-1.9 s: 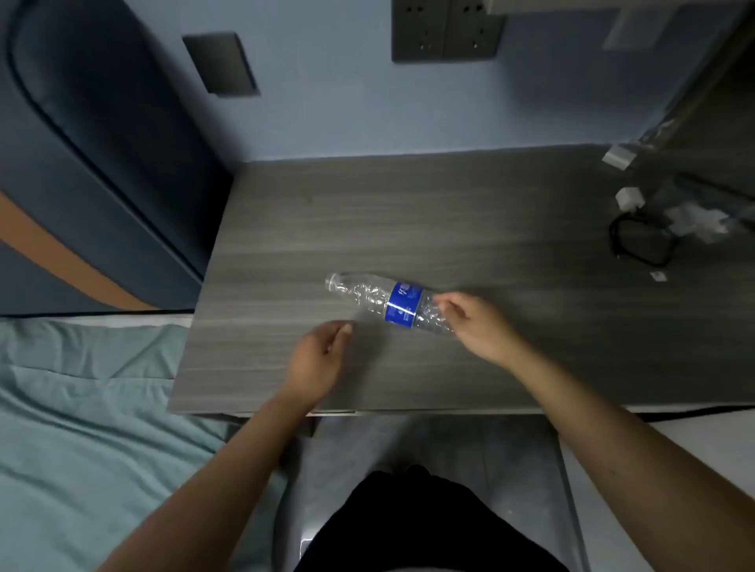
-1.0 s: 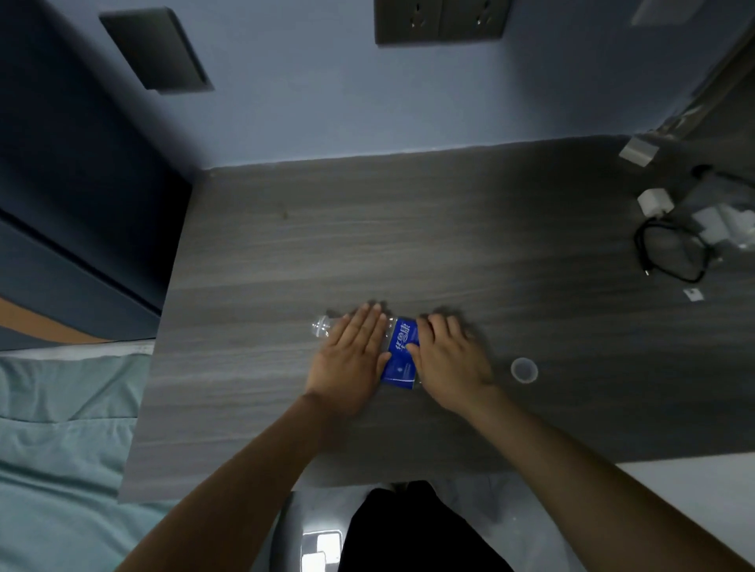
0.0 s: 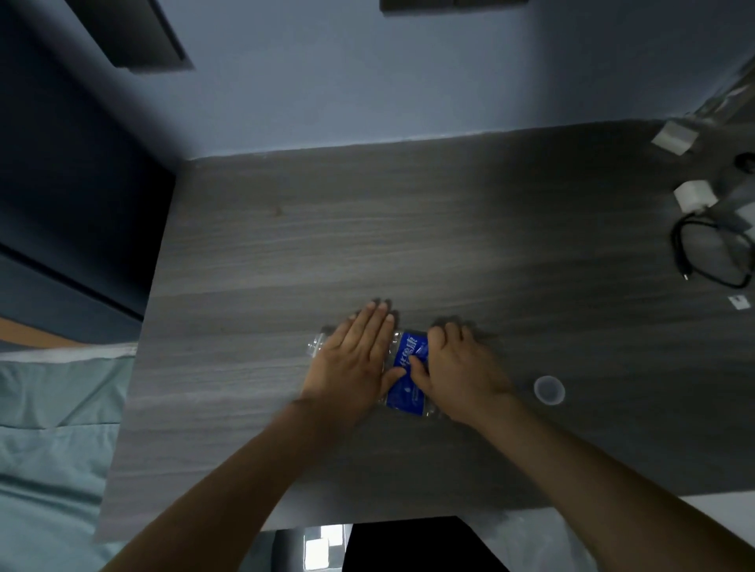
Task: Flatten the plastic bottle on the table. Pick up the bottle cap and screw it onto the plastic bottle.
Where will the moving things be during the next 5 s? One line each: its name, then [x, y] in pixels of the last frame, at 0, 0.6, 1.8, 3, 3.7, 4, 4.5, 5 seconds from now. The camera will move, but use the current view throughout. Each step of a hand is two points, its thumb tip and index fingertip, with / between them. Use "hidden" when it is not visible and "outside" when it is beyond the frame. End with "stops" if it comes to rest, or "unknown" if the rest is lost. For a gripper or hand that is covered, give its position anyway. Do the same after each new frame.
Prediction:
clear plastic bottle with blue label: [408, 373] [408, 376] [412, 390] [365, 444] [338, 448] [338, 449] [341, 459] [342, 469]
white bottle cap: [549, 390] [549, 390] [549, 390] [469, 335] [452, 362] [456, 373] [454, 377] [455, 396]
left hand: [405, 364]/[391, 308] [400, 362]/[386, 314] [378, 347]/[387, 347] [399, 366]/[406, 371] [382, 378]/[393, 380] [389, 377]/[395, 373] [385, 380]/[391, 379] [389, 394]/[389, 390]
right hand: [410, 352]/[430, 343] [407, 351]/[427, 342] [423, 375]/[431, 386] [456, 359]/[458, 310] [449, 381]/[436, 324] [447, 361]/[435, 351] [443, 363]/[434, 364] [439, 367]/[436, 382]

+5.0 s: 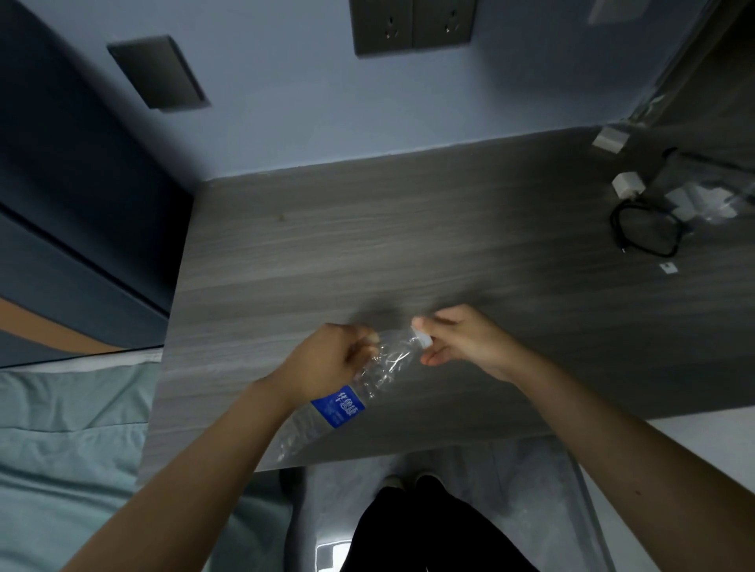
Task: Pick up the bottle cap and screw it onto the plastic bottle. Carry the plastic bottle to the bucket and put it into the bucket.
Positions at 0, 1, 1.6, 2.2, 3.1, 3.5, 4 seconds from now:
clear plastic bottle with blue label: [337, 405] [348, 490] [356, 548] outside outside outside outside
white bottle cap: [422, 339] [424, 402] [405, 547] outside outside outside outside
left hand: [373, 344]/[373, 344] [369, 426]/[377, 405] [356, 543]/[366, 516] outside outside outside outside
right hand: [411, 320]/[410, 333] [523, 418]/[503, 417] outside outside outside outside outside

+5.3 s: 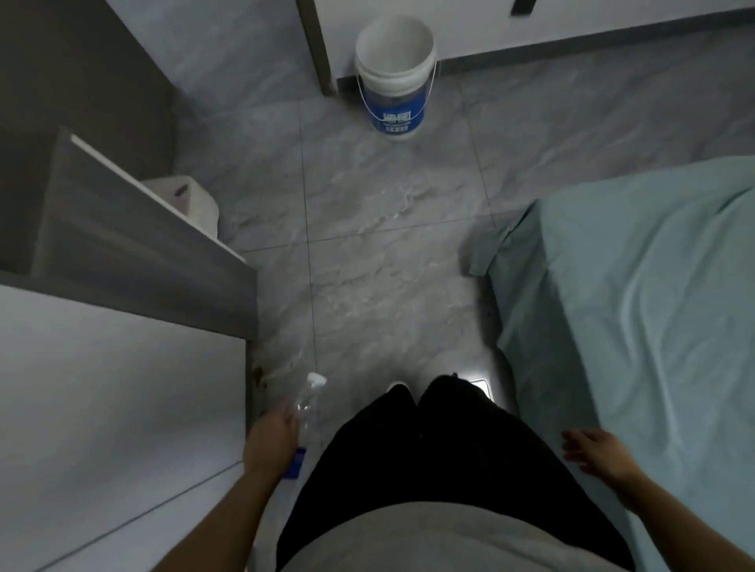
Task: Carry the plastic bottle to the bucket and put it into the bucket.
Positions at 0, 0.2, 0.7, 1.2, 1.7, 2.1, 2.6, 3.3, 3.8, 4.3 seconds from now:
clear plastic bottle with blue label: [296, 454] [306, 347] [319, 201] [322, 85] [350, 21] outside [376, 33] [395, 102] [396, 117] [397, 100]
white bottle cap: [316, 380] [333, 284] [331, 180] [336, 54] [359, 1] outside [381, 12] [405, 85] hidden hidden
left hand: [293, 412]/[293, 420] [309, 309]/[308, 313] [316, 199]/[321, 204] [318, 65]/[321, 71] [345, 9]/[347, 12] outside [374, 17]/[373, 24] [396, 90]/[395, 95] [395, 104]/[394, 108] [393, 93]/[392, 98]
right hand: [573, 435]/[565, 445] [567, 377]/[560, 388] [527, 147]/[519, 162] [520, 87]/[514, 103] outside/[506, 7] outside [432, 18]/[434, 25] [431, 29]/[425, 36] [431, 27]/[426, 29] [431, 29]/[428, 35]

